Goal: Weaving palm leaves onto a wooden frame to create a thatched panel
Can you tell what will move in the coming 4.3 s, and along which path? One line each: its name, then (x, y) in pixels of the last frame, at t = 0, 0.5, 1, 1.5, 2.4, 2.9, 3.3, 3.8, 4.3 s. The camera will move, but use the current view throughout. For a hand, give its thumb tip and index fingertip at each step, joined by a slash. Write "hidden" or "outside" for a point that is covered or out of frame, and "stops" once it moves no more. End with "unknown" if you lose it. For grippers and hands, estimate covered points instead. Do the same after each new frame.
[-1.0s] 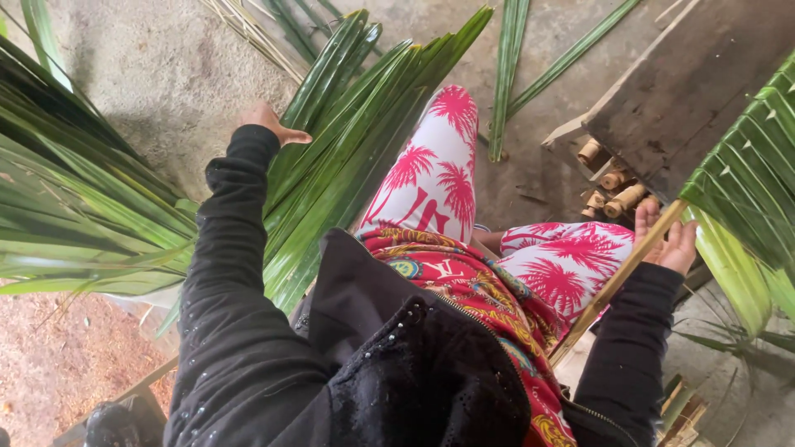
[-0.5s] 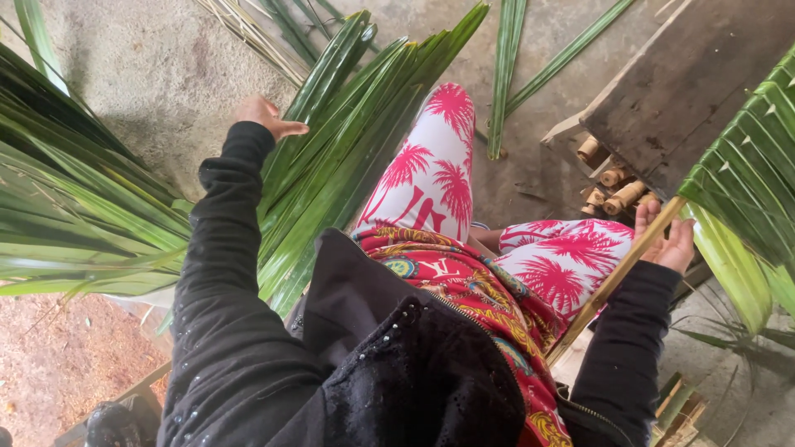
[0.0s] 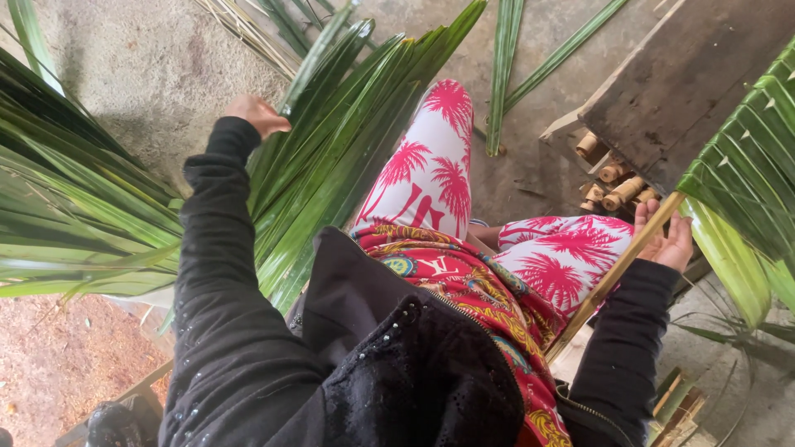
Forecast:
long green palm leaf: (283, 112) (242, 103) (400, 103) (419, 187) (436, 190) (433, 190) (425, 190) (535, 48) (455, 56)
long green palm leaf: hidden hidden hidden hidden hidden (325, 155) (297, 128) (510, 25) (482, 31)
left hand: (285, 129)/(277, 122) (231, 82)/(238, 83) (381, 115)/(380, 121) (371, 149)/(363, 148) (359, 177)/(337, 163) (353, 174)/(345, 168) (326, 32)/(323, 9) (531, 12)/outside (595, 99)/(638, 85)
right hand: (691, 217)/(671, 203) (684, 223)/(665, 209) (625, 179)/(599, 164) (508, 148)/(502, 120) (498, 167)/(491, 128) (500, 165)/(493, 129) (507, 164)/(500, 129) (709, 127)/(749, 83) (580, 145)/(585, 125)

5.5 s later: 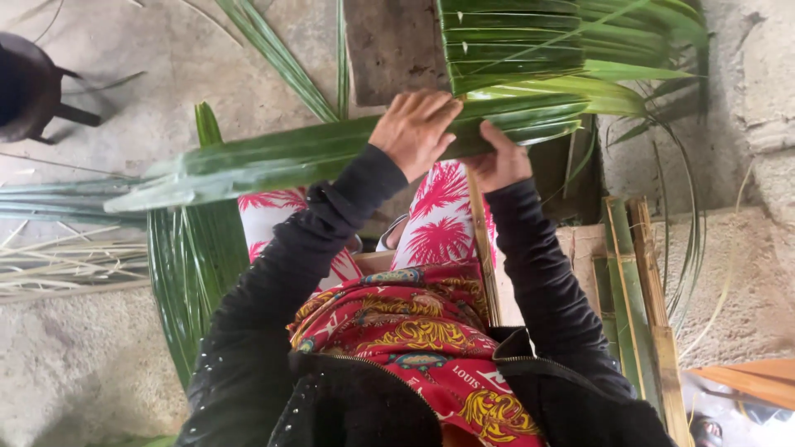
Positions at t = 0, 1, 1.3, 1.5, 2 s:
long green palm leaf: (335, 161) (369, 149) stops
long green palm leaf: (335, 142) (369, 138) stops
left hand: (452, 134)/(461, 105) (463, 153)/(468, 117) stops
right hand: (482, 125)/(484, 123) (508, 117)/(509, 122) (518, 113)/(513, 125) (522, 116)/(517, 126) (479, 121)/(481, 129)

